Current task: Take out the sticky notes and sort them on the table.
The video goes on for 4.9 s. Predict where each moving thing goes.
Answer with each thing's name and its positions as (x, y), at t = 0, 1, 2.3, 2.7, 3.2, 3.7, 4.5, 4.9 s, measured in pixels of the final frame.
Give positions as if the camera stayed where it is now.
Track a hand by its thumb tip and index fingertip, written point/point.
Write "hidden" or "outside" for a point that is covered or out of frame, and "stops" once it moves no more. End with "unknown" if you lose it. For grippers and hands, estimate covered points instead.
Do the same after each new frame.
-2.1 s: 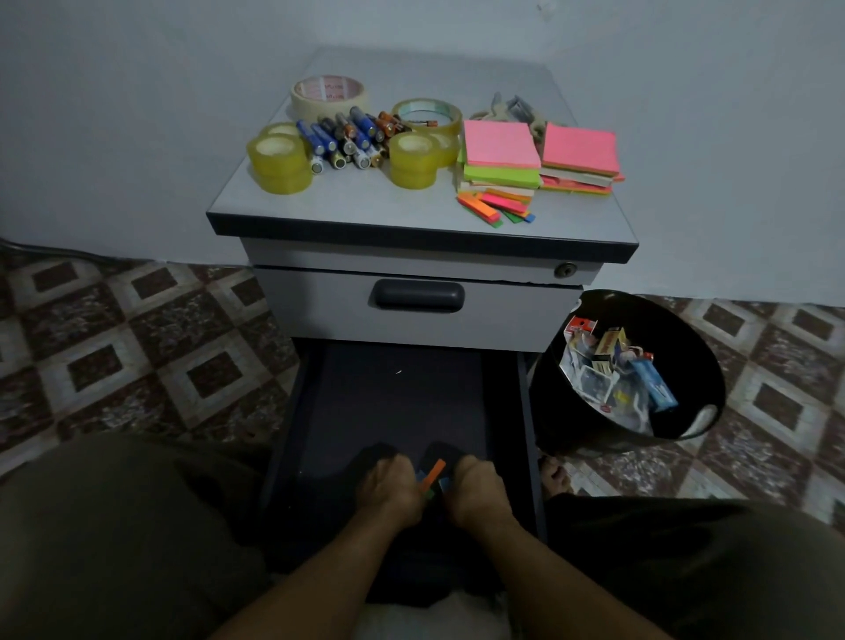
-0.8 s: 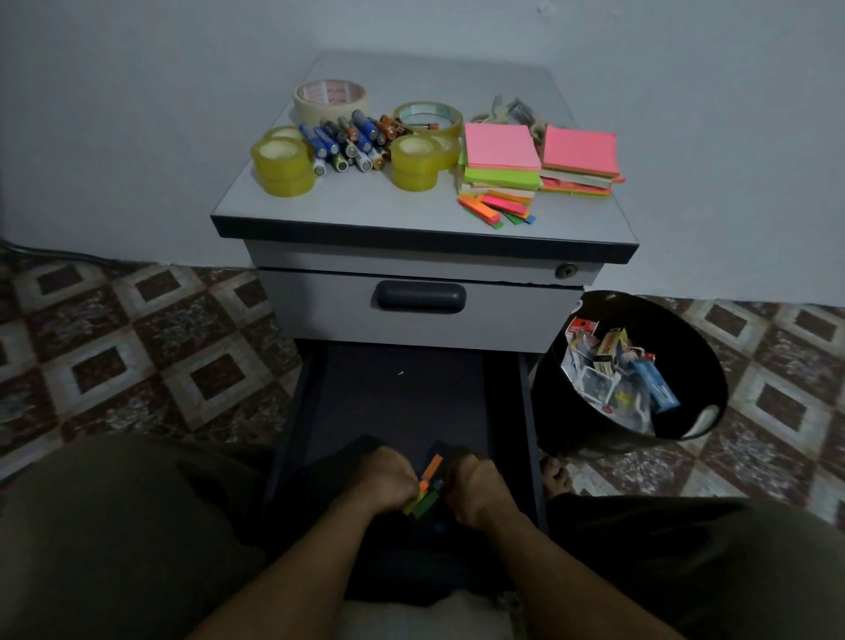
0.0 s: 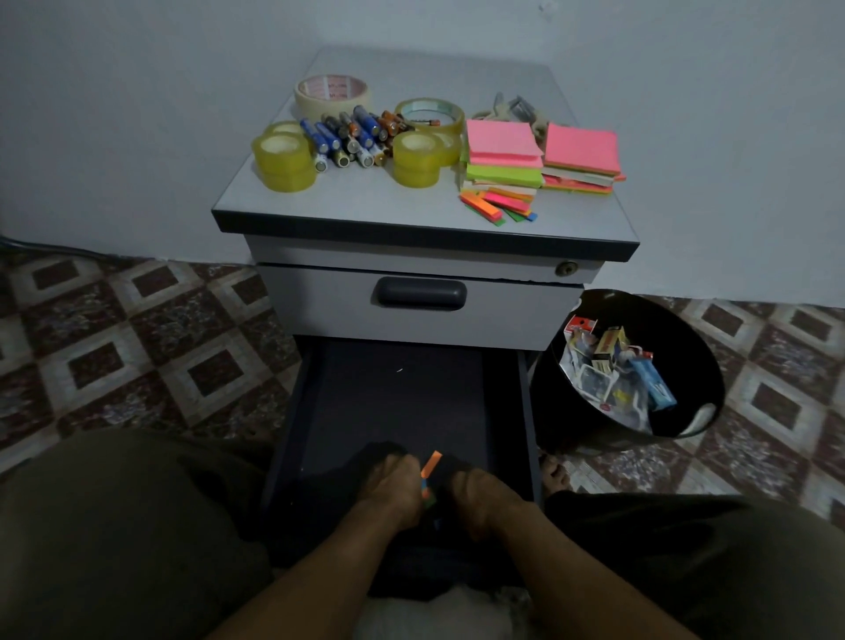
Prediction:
bunch of colorful sticky note strips: (426, 476) (422, 477) (418, 481) (420, 476) hidden hidden (407, 480) (406, 480)
left hand: (424, 502)/(412, 477) (416, 490)/(412, 488) (412, 495)/(409, 498) (415, 497)/(401, 479) (415, 502)/(403, 476) (406, 479)/(395, 478) (403, 484)/(399, 493) (399, 490)/(397, 493)
right hand: (455, 482)/(452, 467) (444, 498)/(453, 483) (435, 472)/(435, 452) (427, 469)/(420, 442) (432, 481)/(430, 456) (456, 470)/(455, 457) (478, 520)/(465, 493) (466, 517)/(456, 493)

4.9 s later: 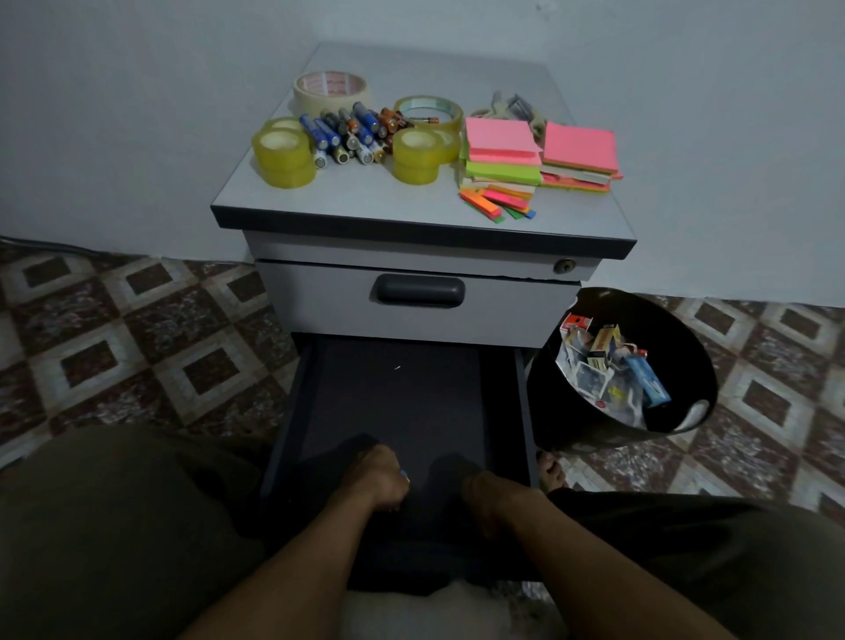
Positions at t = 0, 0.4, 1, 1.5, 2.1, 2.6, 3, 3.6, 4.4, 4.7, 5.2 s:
bunch of colorful sticky note strips: (404, 476) (400, 468) (399, 468) (397, 466) (398, 467) (396, 464) (394, 464) (396, 470) (386, 464) (405, 455) (400, 458)
bunch of colorful sticky note strips: hidden (457, 493) (463, 508) (449, 478) (446, 503) (437, 489) (435, 492) (438, 480) (453, 464) (448, 444) hidden
left hand: (398, 486)/(395, 490) (398, 478)/(393, 484) (395, 479)/(390, 479) (394, 475)/(389, 472) (394, 477)/(392, 475) (394, 475)/(392, 475) (392, 477)/(391, 473) (387, 470)/(387, 464) (395, 466)/(387, 457) (421, 455)/(415, 449) (388, 454)/(393, 451)
right hand: (464, 512)/(454, 489) (450, 486)/(455, 462) (463, 490)/(463, 478) (445, 468)/(458, 453) (439, 553)/(469, 493) (460, 477)/(455, 446) (442, 488)/(429, 440) (441, 482)/(443, 461) (446, 460)/(449, 465) (438, 442)/(440, 437) (457, 465)/(446, 443)

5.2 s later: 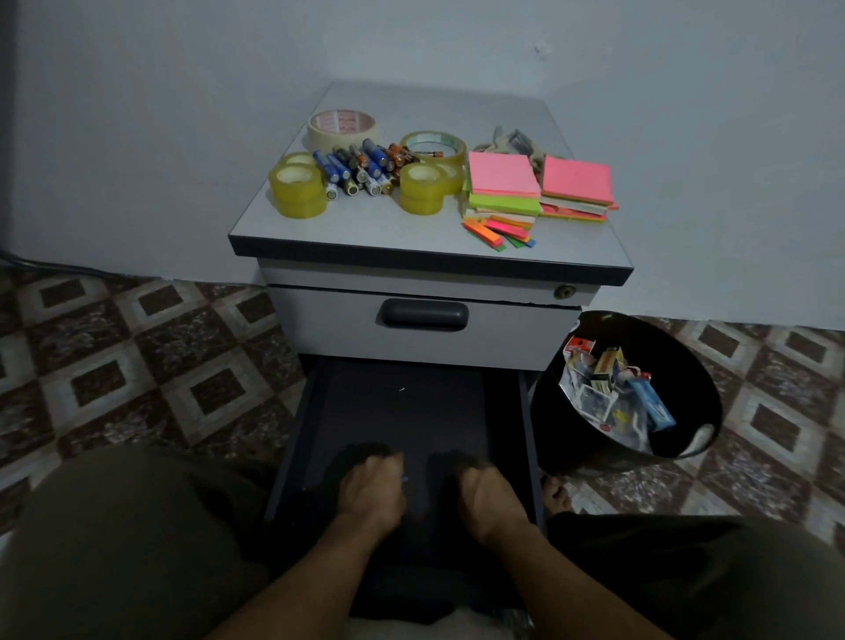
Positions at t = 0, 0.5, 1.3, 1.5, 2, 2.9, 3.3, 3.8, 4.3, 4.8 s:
bunch of colorful sticky note strips: (404, 480) (403, 488) (404, 494) (406, 496) (409, 487) (414, 483) (417, 489) (424, 489) (415, 473) (422, 487)
left hand: (392, 477)/(397, 473) (390, 490)/(394, 468) (393, 507)/(391, 488) (393, 504)/(391, 489) (395, 491)/(402, 480) (402, 492)/(409, 479) (412, 490)/(416, 473) (417, 491)/(433, 461) (406, 472)/(406, 474) (407, 491)/(406, 491)
right hand: (461, 489)/(450, 466) (453, 485)/(453, 482) (443, 486)/(442, 480) (443, 483)/(440, 472) (453, 488)/(449, 467) (457, 483)/(449, 467) (451, 484)/(446, 470) (453, 493)/(443, 489) (457, 488)/(450, 483) (451, 475)/(454, 476)

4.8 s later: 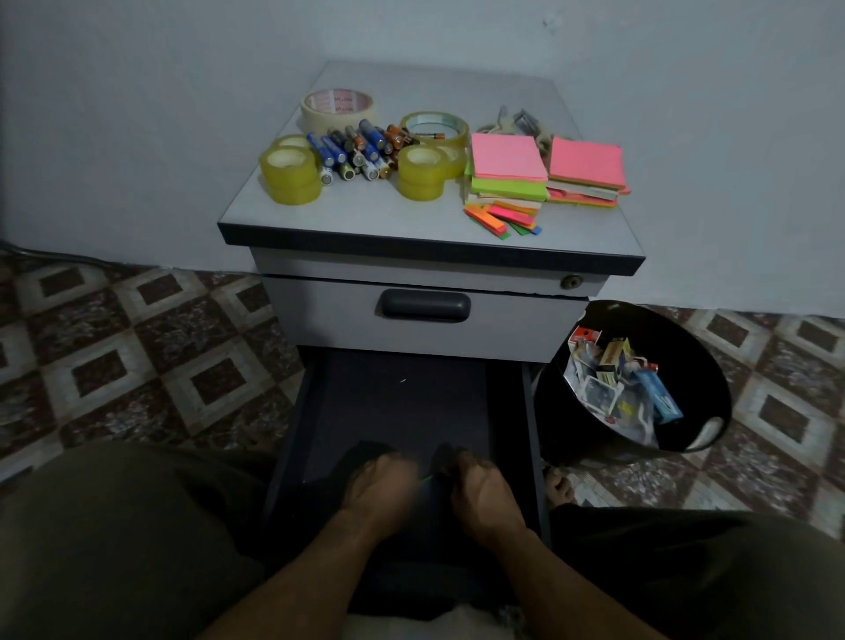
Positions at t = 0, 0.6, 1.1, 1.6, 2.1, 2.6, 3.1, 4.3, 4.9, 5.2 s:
bunch of colorful sticky note strips: (422, 480) (420, 490) (419, 485) (419, 486) (421, 486) (422, 485) hidden (424, 461) (472, 373) (541, 259)
bunch of colorful sticky note strips: hidden hidden hidden hidden hidden hidden hidden (442, 460) (503, 381) (611, 257)
left hand: (407, 484)/(406, 484) (410, 488)/(412, 485) (404, 484)/(406, 471) (399, 484)/(406, 468) (416, 479)/(417, 479) (415, 475)/(414, 472) (423, 475)/(421, 469) (419, 476)/(423, 469) (472, 384)/(472, 384) (545, 272)/(531, 266)
right hand: (452, 469)/(455, 470) (429, 487)/(426, 480) (455, 479)/(453, 462) (443, 482)/(437, 466) (431, 486)/(430, 478) (438, 477)/(437, 476) (434, 472)/(435, 486) (440, 465)/(453, 475) (516, 400)/(516, 397) (615, 288)/(626, 279)

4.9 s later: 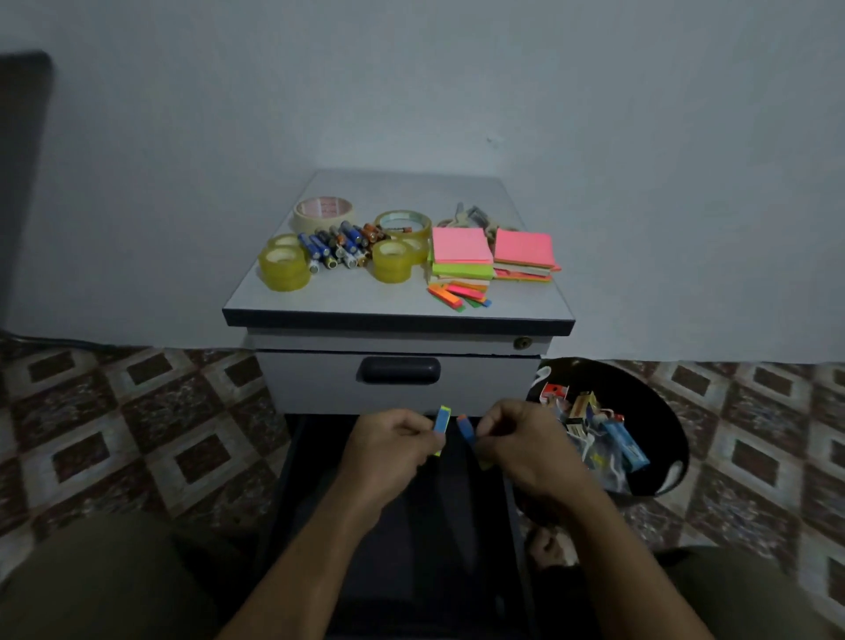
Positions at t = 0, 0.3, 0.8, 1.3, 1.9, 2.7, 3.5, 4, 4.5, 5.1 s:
bunch of colorful sticky note strips: (441, 426) (487, 327) (510, 285) (509, 291) stops
bunch of colorful sticky note strips: (467, 431) (538, 323) (529, 287) (528, 292) (526, 291) hidden (531, 287) (537, 295) stops
left hand: (441, 435)/(440, 436) (491, 337)/(479, 333) (507, 290)/(493, 288) (506, 292)/(492, 265) (508, 279)/(493, 255) (475, 266)/(457, 265) (475, 255)/(468, 264) (433, 357)/(430, 361) (413, 569)/(408, 536) outside/(378, 626)
right hand: (481, 448)/(480, 446) (548, 346)/(554, 339) (536, 295)/(540, 290) (532, 287)/(541, 278) (532, 282)/(545, 277) (530, 285)/(551, 271) (540, 266)/(552, 281) (489, 355)/(491, 347) (442, 570)/(429, 551) outside/(460, 633)

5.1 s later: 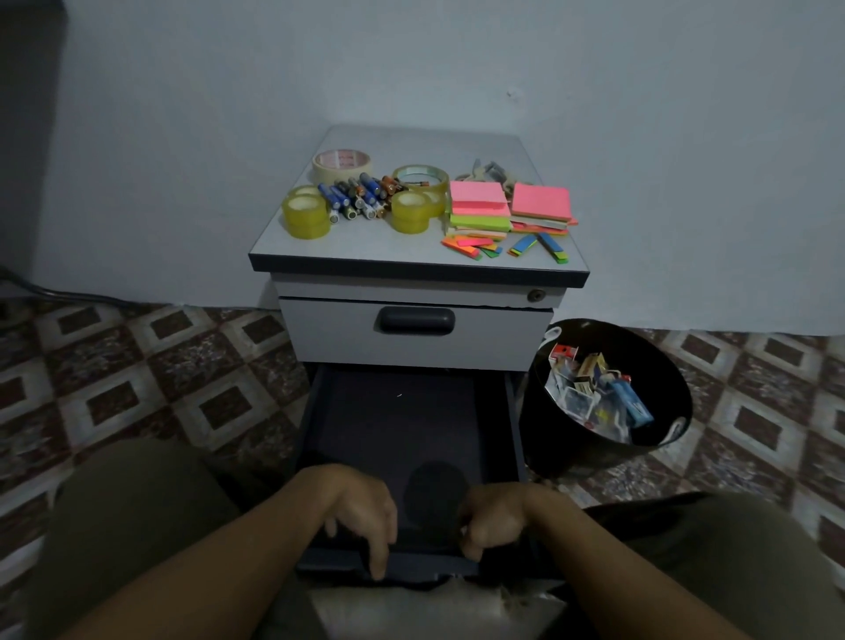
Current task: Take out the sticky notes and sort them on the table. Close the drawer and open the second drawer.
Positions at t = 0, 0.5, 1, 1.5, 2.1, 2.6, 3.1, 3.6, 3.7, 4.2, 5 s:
gray drawer with dark interior and black handle: (409, 468) (410, 470) (414, 449) (416, 419) (414, 404) (414, 390) stops
left hand: (383, 574)/(393, 545) (395, 578)/(400, 546) (400, 511)/(403, 489) (391, 426)/(372, 437) (376, 387)/(381, 404) (369, 362)/(381, 373) (380, 351)/(390, 360) (376, 321)/(396, 333) (383, 314)/(400, 329) (390, 312)/(408, 327) (381, 311)/(381, 309)
right hand: (471, 558)/(469, 552) (482, 576)/(463, 551) (477, 513)/(469, 496) (474, 434)/(491, 451) (462, 422)/(455, 418) (452, 399)/(444, 385) (457, 383)/(448, 384) (454, 330)/(436, 335) (449, 317)/(429, 327) (442, 315)/(422, 324) (471, 319)/(466, 333)

